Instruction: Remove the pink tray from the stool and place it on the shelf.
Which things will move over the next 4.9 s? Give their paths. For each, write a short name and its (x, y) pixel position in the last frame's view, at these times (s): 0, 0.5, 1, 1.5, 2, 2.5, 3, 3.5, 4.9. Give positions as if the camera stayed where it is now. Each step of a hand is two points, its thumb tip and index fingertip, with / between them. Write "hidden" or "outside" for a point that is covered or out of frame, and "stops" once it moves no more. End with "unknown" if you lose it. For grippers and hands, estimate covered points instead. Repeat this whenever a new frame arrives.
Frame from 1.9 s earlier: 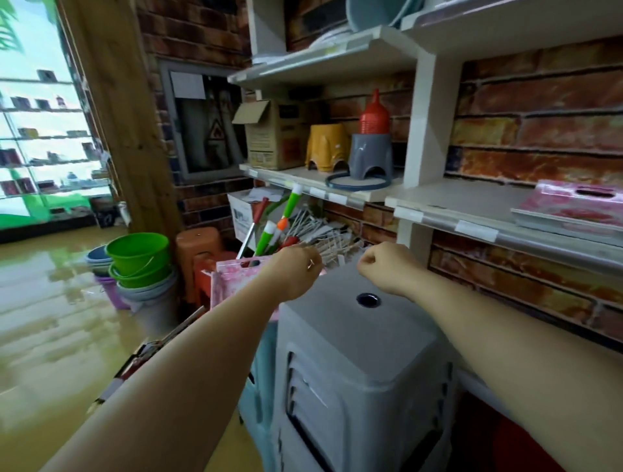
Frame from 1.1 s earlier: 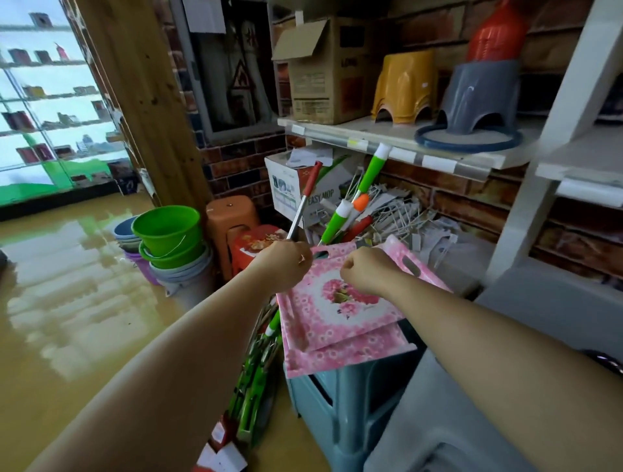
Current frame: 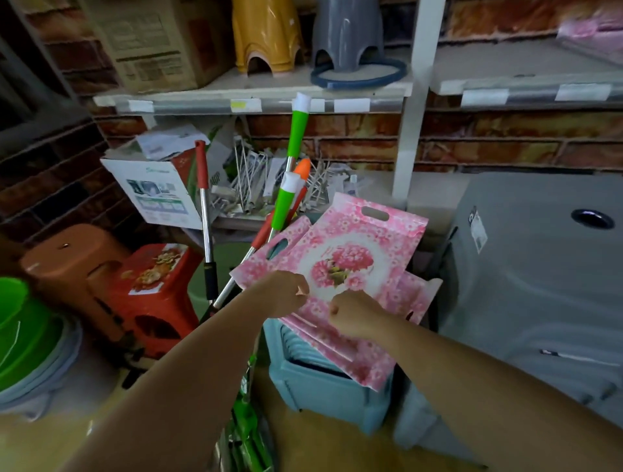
pink floral tray: (343, 266) (337, 266) (330, 264) (347, 218) (452, 63) outside outside outside outside
left hand: (306, 293)/(307, 288) (280, 320)/(296, 311) (274, 300)/(291, 290) (296, 227)/(317, 209) (384, 76)/(420, 43) outside outside outside outside
right hand: (341, 313)/(346, 320) (314, 329)/(319, 344) (308, 315)/(314, 299) (364, 238)/(350, 218) (527, 75)/(492, 37) outside outside outside outside

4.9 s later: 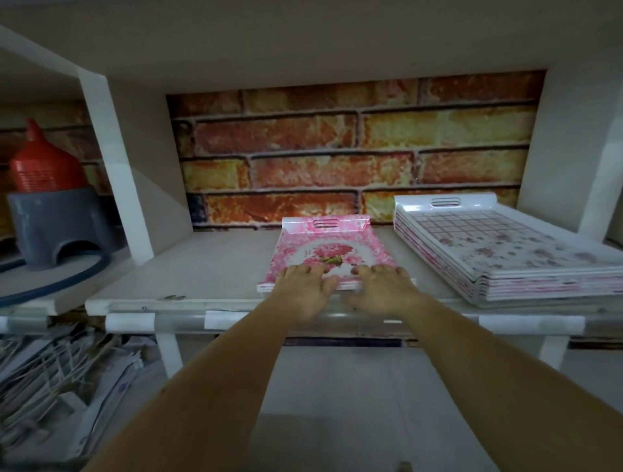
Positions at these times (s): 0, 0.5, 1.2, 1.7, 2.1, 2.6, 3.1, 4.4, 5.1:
pink floral tray: (329, 253) (321, 235) stops
left hand: (336, 275)/(328, 264) (261, 278)/(256, 275) outside unknown
right hand: (337, 293)/(349, 267) (296, 289)/(313, 319) outside outside outside outside outside outside unknown

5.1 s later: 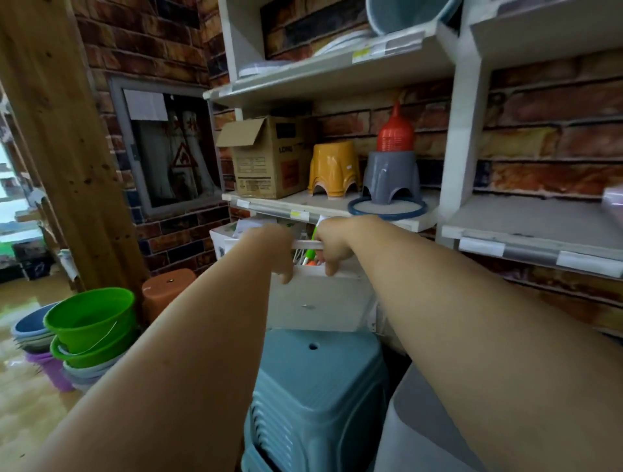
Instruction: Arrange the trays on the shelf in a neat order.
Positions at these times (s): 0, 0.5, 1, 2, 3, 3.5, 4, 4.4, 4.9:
pink floral tray: (313, 290) (387, 249) (489, 194) outside outside outside outside stops

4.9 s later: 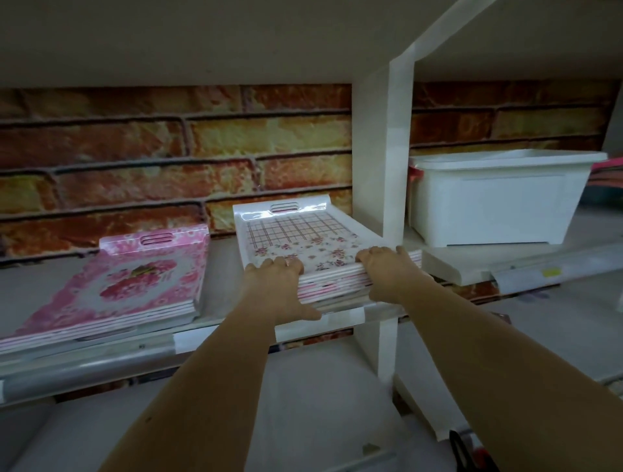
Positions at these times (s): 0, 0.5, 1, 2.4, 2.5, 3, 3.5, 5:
pink floral tray: (134, 280) (134, 280) (134, 280) (135, 278) (136, 280) (148, 273) (190, 266) (196, 254)
stack of pink floral trays: (107, 331) (107, 331) (107, 331) (125, 323) (114, 326) (137, 313) (177, 306) (197, 287)
stack of white floral grid trays: (307, 243) (312, 245) (320, 244) (327, 236) stops
left hand: (322, 307)/(302, 264) (304, 297)/(308, 264) (311, 297)/(319, 263) (111, 354)/(100, 293) (86, 360)/(83, 307) (112, 315)/(109, 297) (154, 309)/(152, 290) (183, 289)/(185, 274)
right hand: (373, 284)/(358, 257) (374, 281)/(360, 262) (378, 285)/(366, 264) (170, 340)/(150, 287) (164, 341)/(141, 304) (187, 297)/(170, 290) (220, 295)/(208, 284) (237, 282)/(226, 266)

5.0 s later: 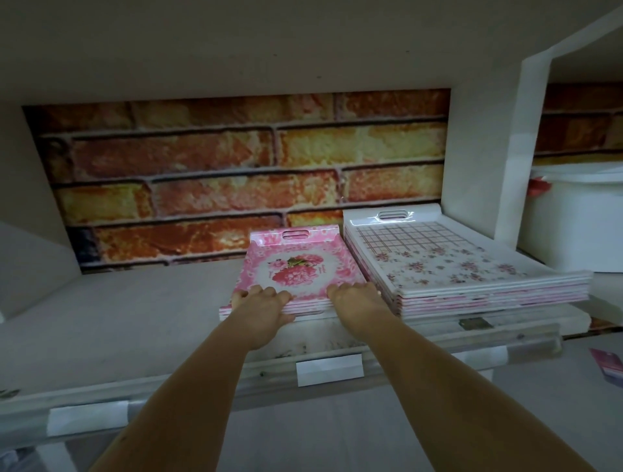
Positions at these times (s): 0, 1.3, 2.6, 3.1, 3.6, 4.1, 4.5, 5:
pink floral tray: (297, 270) (300, 270) (322, 270) (322, 270) (316, 270) stops
stack of pink floral trays: (307, 308) (313, 306) (313, 309) (313, 309) (341, 305) (342, 306) (266, 313) (269, 313)
stack of white floral grid trays: (433, 256) (433, 256) (436, 249) (439, 249) (446, 251) stops
left hand: (295, 309)/(290, 292) (302, 314)/(293, 281) (427, 302)/(431, 266) (448, 307)/(439, 266) (341, 313)/(322, 277) (334, 315)/(322, 286) (322, 307)/(323, 282) (323, 302)/(325, 286)
right hand: (351, 304)/(334, 285) (368, 282)/(339, 246) (474, 302)/(458, 272) (475, 306)/(464, 273) (401, 311)/(393, 266) (379, 298)/(358, 263) (349, 299)/(343, 286) (353, 298)/(341, 285)

